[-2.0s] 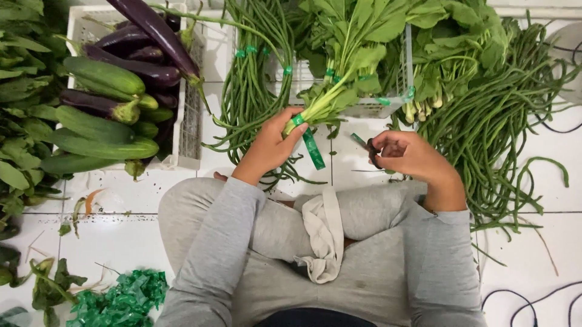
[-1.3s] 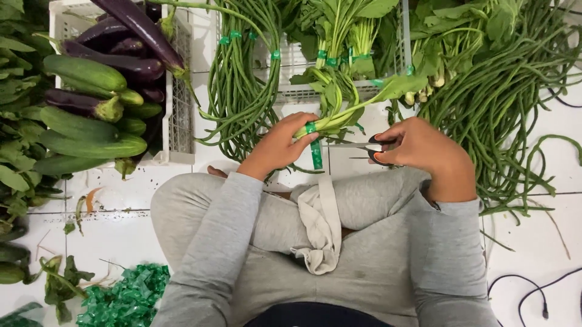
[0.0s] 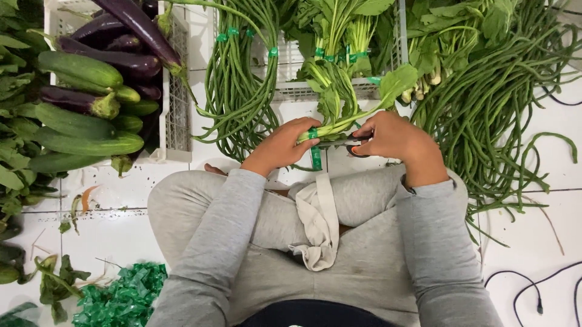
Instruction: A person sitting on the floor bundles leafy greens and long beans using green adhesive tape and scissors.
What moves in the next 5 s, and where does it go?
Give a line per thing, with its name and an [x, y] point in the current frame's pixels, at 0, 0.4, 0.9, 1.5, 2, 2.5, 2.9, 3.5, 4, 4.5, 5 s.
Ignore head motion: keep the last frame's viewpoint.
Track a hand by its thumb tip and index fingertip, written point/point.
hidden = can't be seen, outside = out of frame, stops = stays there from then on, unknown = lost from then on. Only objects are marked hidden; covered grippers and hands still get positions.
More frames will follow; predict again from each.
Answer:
taped bunch of leafy greens: [344, 118] [344, 118] [343, 119] [345, 117] [345, 116] [329, 90] [330, 88] [419, 61] [341, 6] [339, 14] [342, 16]
orange and black scissors: [348, 143] [347, 143] [345, 144] [349, 147] [401, 144] [336, 154] stops
roll of green tape: [316, 157] [315, 157] [314, 161] [313, 164] [315, 160] [291, 110] stops
left hand: [315, 138]/[322, 128] [314, 140]/[319, 129] [313, 142]/[319, 130] [312, 138]/[318, 133] [312, 135]/[318, 130] [311, 122]/[307, 108] [315, 127]/[298, 109] [296, 124]/[268, 92] [294, 112]/[279, 89] [300, 110]/[289, 88] [297, 107]/[288, 87]
right hand: [357, 153]/[359, 141] [356, 149]/[356, 139] [358, 149]/[355, 141] [363, 153]/[361, 144] [413, 156]/[413, 145] [364, 142]/[365, 139] [324, 148]/[309, 141] [415, 74]/[409, 37] [333, 52]/[355, 59] [333, 72]/[350, 71] [340, 65]/[355, 61]

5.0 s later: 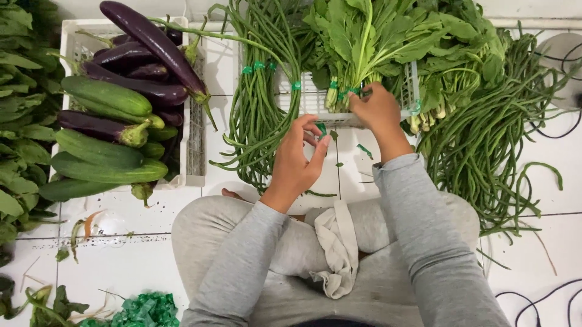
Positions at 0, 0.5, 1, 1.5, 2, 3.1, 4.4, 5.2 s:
roll of green tape: [320, 137] [319, 141] [321, 146] [337, 160] [319, 144] [359, 139] [349, 146] [346, 146]
left hand: [327, 138]/[317, 119] [298, 122]/[293, 109] [297, 122]/[295, 113] [324, 147]/[330, 123] [315, 138]/[323, 138] [349, 171]/[349, 144] [343, 150]/[345, 150] [339, 146]/[333, 149]
right hand: [354, 96]/[366, 92] [318, 156]/[334, 151] [323, 166]/[325, 159] [338, 185]/[334, 167] [324, 185]/[321, 159] [362, 160]/[347, 140] [346, 163]/[342, 146] [327, 174]/[334, 139]

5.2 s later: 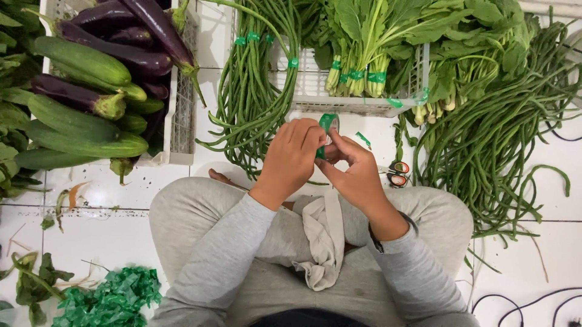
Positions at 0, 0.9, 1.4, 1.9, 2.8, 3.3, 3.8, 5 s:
roll of green tape: [327, 135] [333, 130] [326, 126] [325, 153] [326, 161] stops
left hand: [327, 133]/[321, 136] [327, 139]/[333, 128] [319, 138]/[311, 105] [306, 136]/[325, 119] [319, 156]/[336, 142] [312, 156]/[333, 141] [314, 157]/[336, 142] [335, 172]/[342, 154]
right hand: [314, 161]/[325, 125] [322, 154]/[350, 110] [328, 150]/[355, 108] [340, 159]/[344, 139] [340, 161]/[342, 153] [344, 159]/[343, 151] [348, 156]/[345, 151] [349, 150]/[351, 149]

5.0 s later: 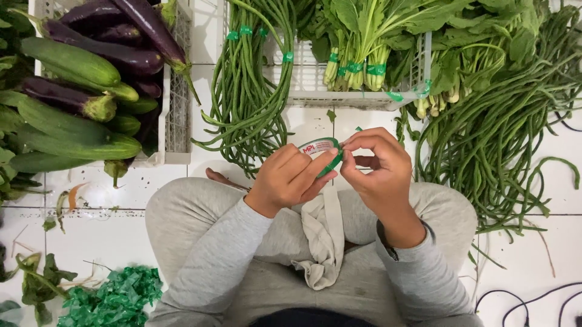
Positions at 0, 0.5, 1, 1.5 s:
right hand: [345, 147]/[346, 145] [349, 144]/[343, 138] [353, 134]/[349, 138] [352, 136]/[349, 142]

